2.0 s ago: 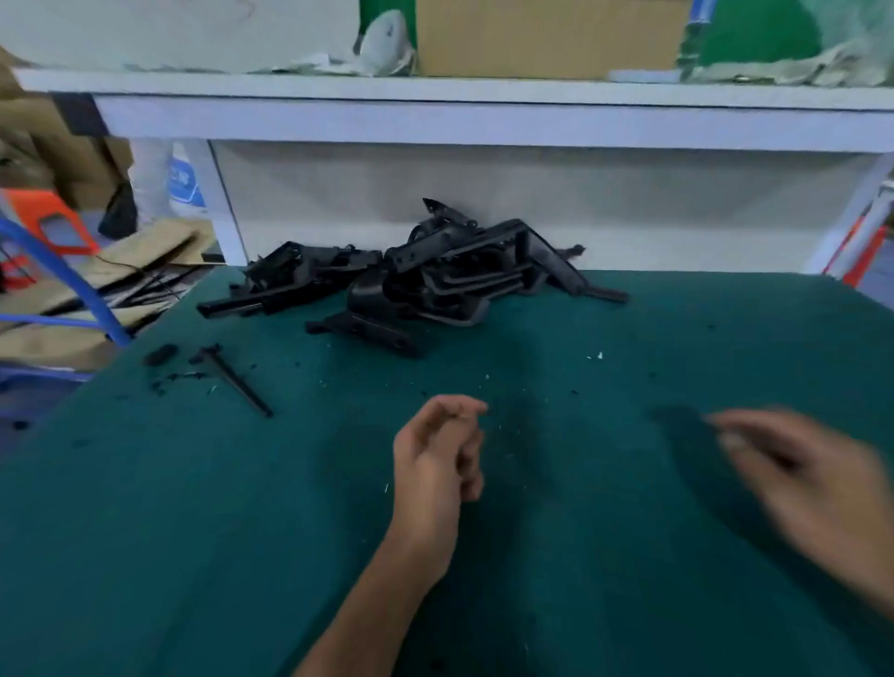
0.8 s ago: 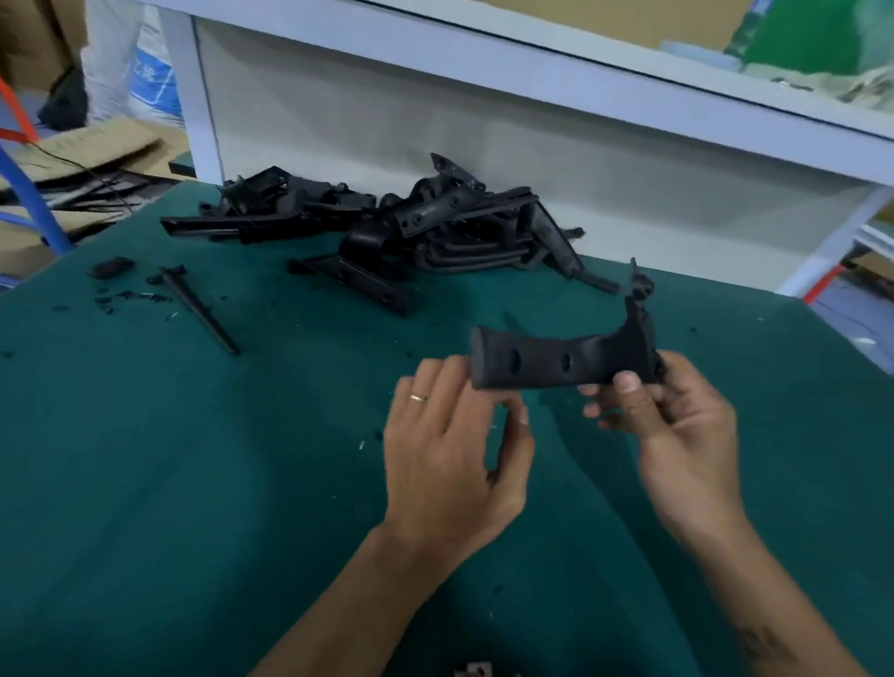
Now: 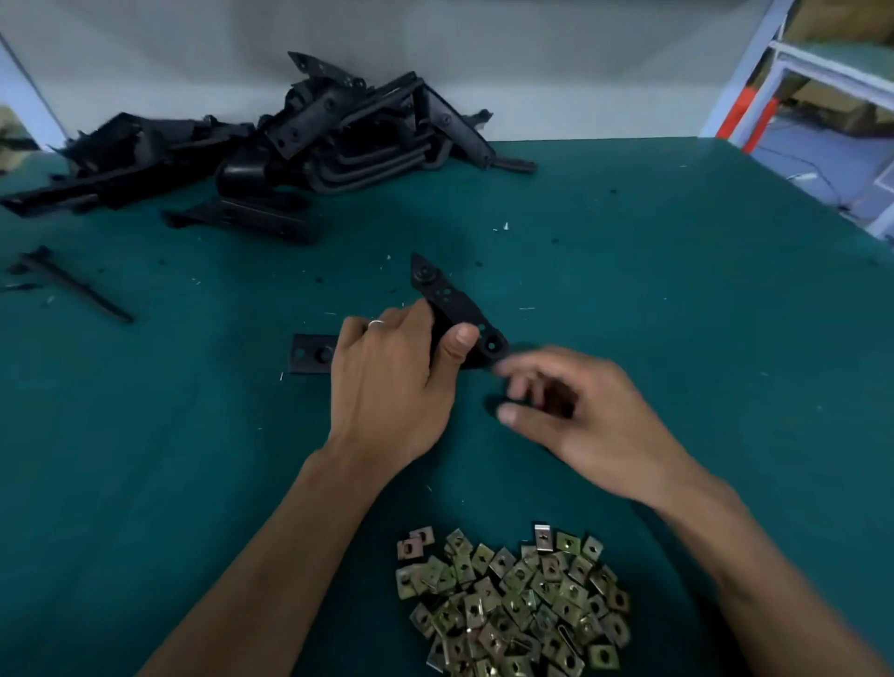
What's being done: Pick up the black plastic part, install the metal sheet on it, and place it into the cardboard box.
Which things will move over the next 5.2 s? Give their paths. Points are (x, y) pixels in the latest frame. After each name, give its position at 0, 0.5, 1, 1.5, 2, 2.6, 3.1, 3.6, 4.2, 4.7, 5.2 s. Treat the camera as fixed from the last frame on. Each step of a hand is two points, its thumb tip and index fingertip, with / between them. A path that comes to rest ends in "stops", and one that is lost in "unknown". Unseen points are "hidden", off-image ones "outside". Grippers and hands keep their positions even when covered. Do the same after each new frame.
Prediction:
black plastic bracket: (447, 315) (432, 324) (428, 305) (435, 295) (424, 301) (410, 293) (405, 297) (403, 306) (411, 317) (434, 370) (428, 365)
small brass metal clip: hidden (547, 539) (467, 301) (465, 307) (478, 298) (465, 300) (461, 308) (465, 317) (453, 322) (475, 348) (476, 344)
left hand: (462, 315)/(429, 347) (466, 322)/(436, 348) (453, 315)/(410, 353) (449, 309)/(417, 342) (451, 311)/(419, 344) (437, 305)/(421, 326) (434, 302)/(422, 321) (440, 309)/(429, 327) (441, 307)/(413, 338) (441, 317)/(411, 368) (441, 315)/(414, 368)
right hand: (498, 410)/(497, 393) (552, 554)/(556, 538) (473, 302)/(489, 292) (465, 316)/(477, 297) (479, 298)/(475, 281) (474, 296)/(477, 293) (463, 307)/(483, 309) (467, 316)/(480, 313) (493, 310)/(467, 327) (589, 580)/(577, 558) (596, 569)/(586, 543)

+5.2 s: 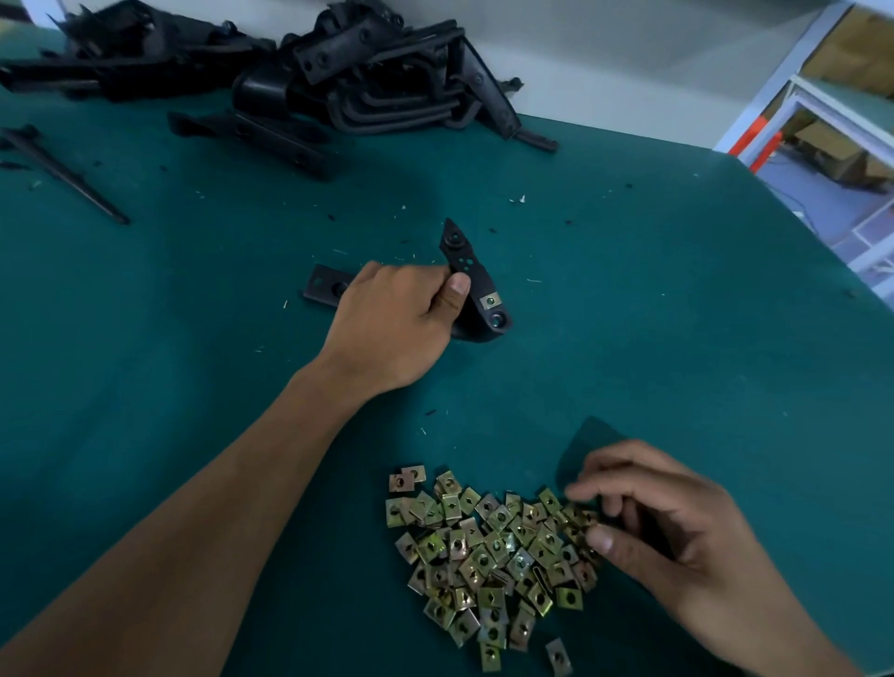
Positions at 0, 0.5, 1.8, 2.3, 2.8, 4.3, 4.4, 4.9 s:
small brass metal clip: (490, 300) (489, 302) (500, 315) (500, 314) (497, 317) (495, 320) (497, 318) (491, 313)
small brass metal clip: (587, 518) (607, 479) (489, 252) (492, 255) (492, 250) (490, 260) stops
left hand: (459, 267)/(426, 314) (458, 270)/(424, 317) (471, 280)/(444, 307) (470, 279)/(450, 306) (464, 281)/(453, 306) (449, 290)/(456, 306) (454, 285)/(461, 303) (441, 290)/(461, 295)
right hand: (577, 521)/(570, 498) (609, 492)/(606, 477) (496, 263)/(496, 243) (496, 261)/(515, 243) (489, 257)/(510, 247) (491, 263)/(493, 256) (495, 259)/(500, 252) (491, 269)/(489, 256)

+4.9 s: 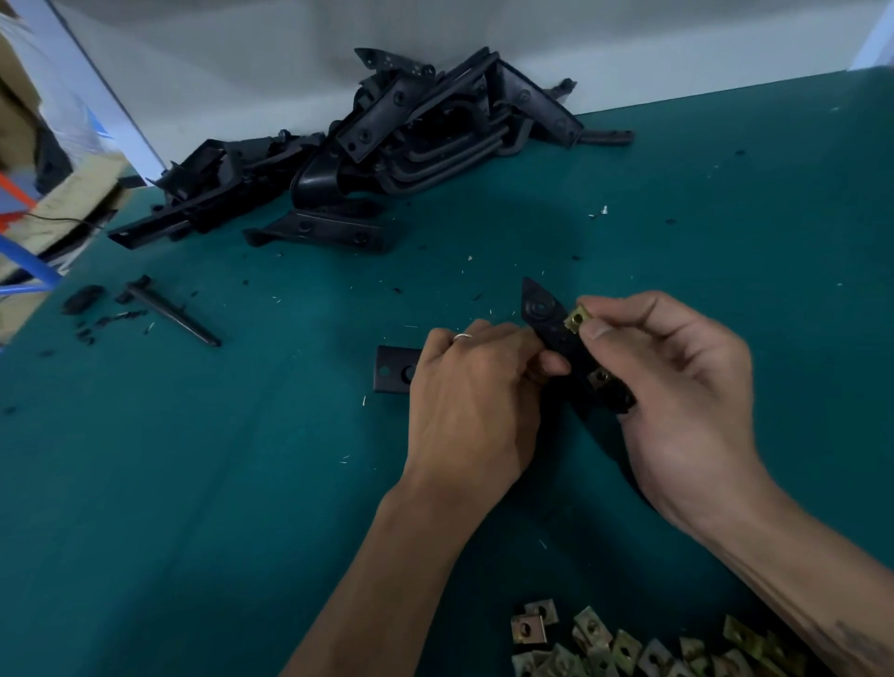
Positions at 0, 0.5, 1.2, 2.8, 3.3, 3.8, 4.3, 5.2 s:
black plastic bracket: (570, 346) (563, 353) (598, 380) outside hidden hidden hidden hidden
black plastic bracket: (536, 105) (536, 105) (536, 105) (536, 105) (536, 105) (536, 105) (536, 105) (583, 71)
small brass metal clip: (598, 377) (609, 389) (626, 407) hidden hidden hidden hidden hidden
small brass metal clip: (577, 320) (549, 333) (583, 352) hidden hidden hidden hidden hidden
left hand: (528, 356)/(554, 365) (508, 365)/(545, 377) (567, 354)/(566, 385) outside unknown
right hand: (586, 324)/(580, 313) (569, 383)/(547, 343) (593, 340)/(611, 374) outside unknown

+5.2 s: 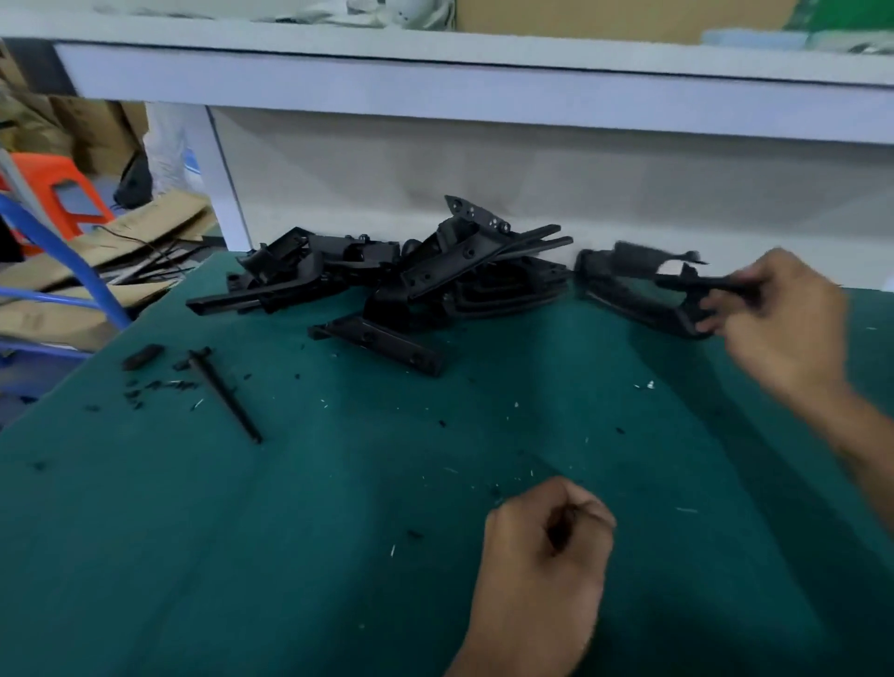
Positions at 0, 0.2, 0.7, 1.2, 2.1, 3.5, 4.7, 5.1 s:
black plastic bracket: (657, 272) (668, 391) (548, 536) (551, 566) (562, 553) (572, 582) (541, 537) (536, 536)
black plastic bracket: (636, 309) (654, 314) stops
small brass metal clip: hidden hidden hidden outside (663, 536) (650, 539) (624, 497) (617, 494)
left hand: (600, 507)/(617, 536) (608, 481)/(626, 488) (560, 485)/(562, 469) (595, 509)/(587, 510) (613, 526)/(604, 517) (635, 550)/(617, 525) (548, 451)/(585, 486) (545, 449)/(585, 492)
right hand: (722, 295)/(726, 285) (691, 493)/(705, 517) outside outside (668, 531)/(708, 566) (742, 563)/(683, 563) outside outside

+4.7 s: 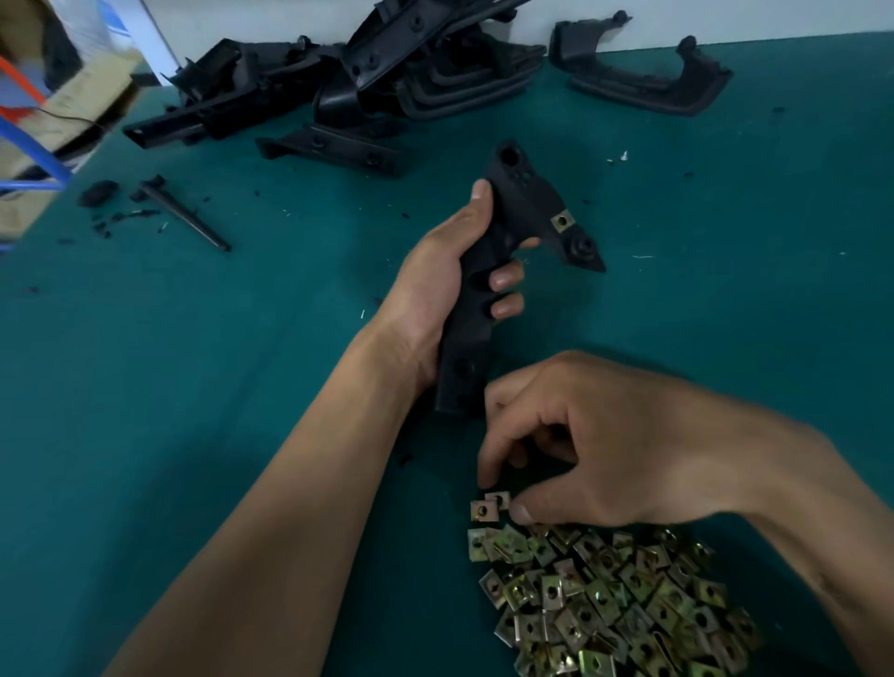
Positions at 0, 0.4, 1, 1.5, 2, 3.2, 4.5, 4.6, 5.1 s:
black plastic bracket: (483, 265) (476, 260) (500, 291) (508, 292) (507, 296) (510, 304) (539, 303) (537, 303) (535, 310)
small brass metal clip: (563, 221) (554, 214) (594, 275) (597, 291) (602, 290) (609, 304) (606, 348) (603, 349) (598, 352)
small brass metal clip: (499, 500) (506, 470) (606, 239) (613, 227) (607, 224) (616, 237) (624, 276) (621, 278) (608, 279)
left hand: (488, 187)/(526, 218) (484, 184)/(522, 216) (550, 236)/(555, 246) (558, 260)/(560, 258) (559, 259)/(565, 254) (566, 269)/(578, 261) (581, 300)/(595, 319) (583, 302)/(594, 320) (581, 308)/(574, 337)
right hand: (497, 506)/(480, 480) (516, 475)/(514, 469) (614, 236)/(621, 223) (621, 221)/(628, 217) (625, 229)/(628, 200) (636, 214)/(642, 207) (650, 262)/(541, 293) (640, 264)/(536, 306) (641, 258)/(590, 350)

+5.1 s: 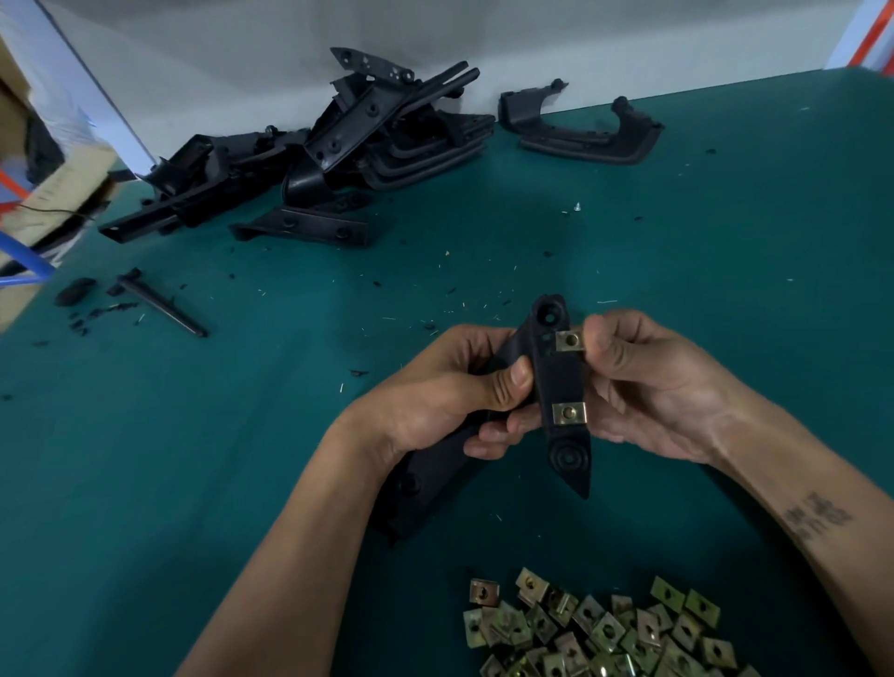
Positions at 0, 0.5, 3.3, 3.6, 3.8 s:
small brass metal clip: (568, 413) (567, 442) hidden hidden hidden
small brass metal clip: (568, 341) (563, 366) hidden hidden hidden
left hand: (547, 372)/(543, 400) (545, 393)/(552, 425) (449, 316)/(468, 308) (503, 308)/(532, 313) (510, 298)/(556, 321)
right hand: (590, 328)/(563, 407) (584, 354)/(538, 422) outside (803, 151)/(800, 134) (642, 99)/(680, 117)

